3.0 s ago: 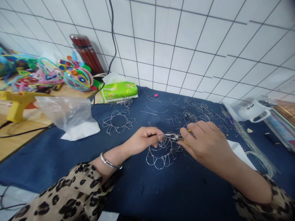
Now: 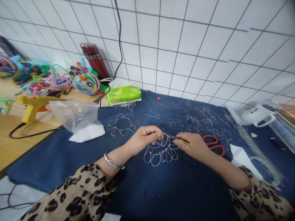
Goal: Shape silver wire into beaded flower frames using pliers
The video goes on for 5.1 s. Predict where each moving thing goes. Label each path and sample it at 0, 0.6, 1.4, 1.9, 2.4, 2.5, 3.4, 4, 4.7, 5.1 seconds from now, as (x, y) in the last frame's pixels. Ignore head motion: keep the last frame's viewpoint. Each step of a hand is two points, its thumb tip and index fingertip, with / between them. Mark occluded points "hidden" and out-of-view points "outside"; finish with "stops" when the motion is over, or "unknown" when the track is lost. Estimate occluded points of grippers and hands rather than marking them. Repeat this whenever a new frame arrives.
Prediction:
beaded silver wire flower frame: (160, 149) (160, 155) (160, 154) (160, 152) (161, 151) (161, 150) (160, 151) (159, 153) (162, 149) (162, 147)
left hand: (161, 134)/(162, 138) (161, 139)/(163, 143) (160, 139)/(163, 143) (161, 137)/(163, 141) (162, 137)/(163, 141) (162, 136)/(164, 140) (161, 138)/(163, 140) (161, 138)/(161, 141) (160, 139)/(168, 135) (163, 136)/(166, 136)
right hand: (176, 141)/(175, 141) (179, 143)/(179, 136) (180, 142)/(181, 136) (179, 142)/(180, 137) (177, 143)/(176, 144) (177, 142)/(177, 140) (180, 141)/(180, 135) (175, 143)/(177, 139) (176, 143)/(175, 144) (176, 144)/(175, 141)

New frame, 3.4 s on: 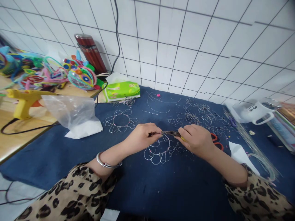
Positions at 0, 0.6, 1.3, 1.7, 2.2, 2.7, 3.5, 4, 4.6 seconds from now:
left hand: (161, 134)/(163, 136) (160, 135)/(160, 138) (160, 136)/(167, 132) (162, 132)/(165, 133) (162, 131)/(161, 135) (162, 130)/(161, 134) (161, 131)/(162, 134) stops
right hand: (179, 137)/(180, 132) (175, 140)/(176, 136) (175, 140)/(175, 141) (175, 141)/(174, 138) (177, 142)/(177, 137) (179, 141)/(181, 136) (177, 141)/(180, 136) (177, 141)/(180, 135) (176, 142)/(180, 139)

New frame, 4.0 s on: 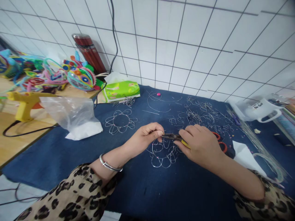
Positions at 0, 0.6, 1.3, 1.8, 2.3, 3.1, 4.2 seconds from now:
beaded silver wire flower frame: (163, 151) (161, 152) (162, 147) (163, 147) (163, 148) (163, 150) (162, 144)

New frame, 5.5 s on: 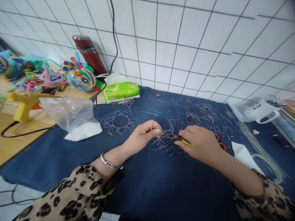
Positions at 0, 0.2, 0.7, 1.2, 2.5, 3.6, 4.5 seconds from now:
yellow-handled pliers: (178, 138) (181, 139) (165, 127) (165, 132) (167, 126) (186, 128) (180, 137)
beaded silver wire flower frame: (162, 142) (161, 143) (162, 145) (164, 145) (164, 143) (166, 147) (166, 147)
left hand: (161, 130)/(161, 132) (160, 130)/(161, 133) (162, 135)/(162, 139) (165, 136)/(164, 139) (160, 137)/(162, 137) (161, 138)/(161, 140) (160, 138)/(161, 140)
right hand: (178, 142)/(180, 136) (181, 143)/(182, 139) (162, 135)/(163, 129) (168, 135)/(164, 132) (169, 131)/(166, 127) (188, 130)/(183, 126) (187, 138)/(181, 135)

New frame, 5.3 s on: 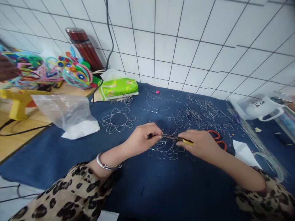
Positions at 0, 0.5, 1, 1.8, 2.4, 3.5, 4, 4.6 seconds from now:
yellow-handled pliers: (180, 139) (180, 141) (179, 143) (180, 137) (180, 135) (180, 136) (179, 137) (181, 133)
right hand: (178, 143)/(177, 139) (177, 146)/(180, 150) (178, 145)/(177, 151) (181, 143)/(180, 133) (181, 139)/(179, 130) (183, 138)/(180, 131) (182, 138)/(179, 132) (181, 136)/(179, 131)

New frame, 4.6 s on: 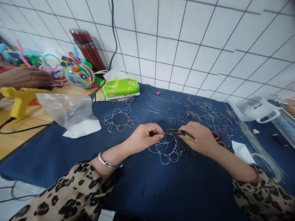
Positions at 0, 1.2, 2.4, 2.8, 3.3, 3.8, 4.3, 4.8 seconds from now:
yellow-handled pliers: (182, 133) (173, 135) (173, 136) (174, 135) (174, 135) (176, 133) (173, 136) (173, 136)
beaded silver wire flower frame: (166, 147) (172, 157) stops
left hand: (162, 136)/(162, 138) (169, 142)/(169, 143) (168, 143)/(169, 140) (170, 143)/(171, 143) (167, 139)/(165, 140) stops
right hand: (182, 136)/(180, 131) (173, 145)/(172, 137) (171, 145)/(172, 138) (171, 145)/(172, 136) (172, 144)/(173, 136) (173, 143)/(175, 135) (170, 146)/(172, 136) (171, 145)/(172, 137)

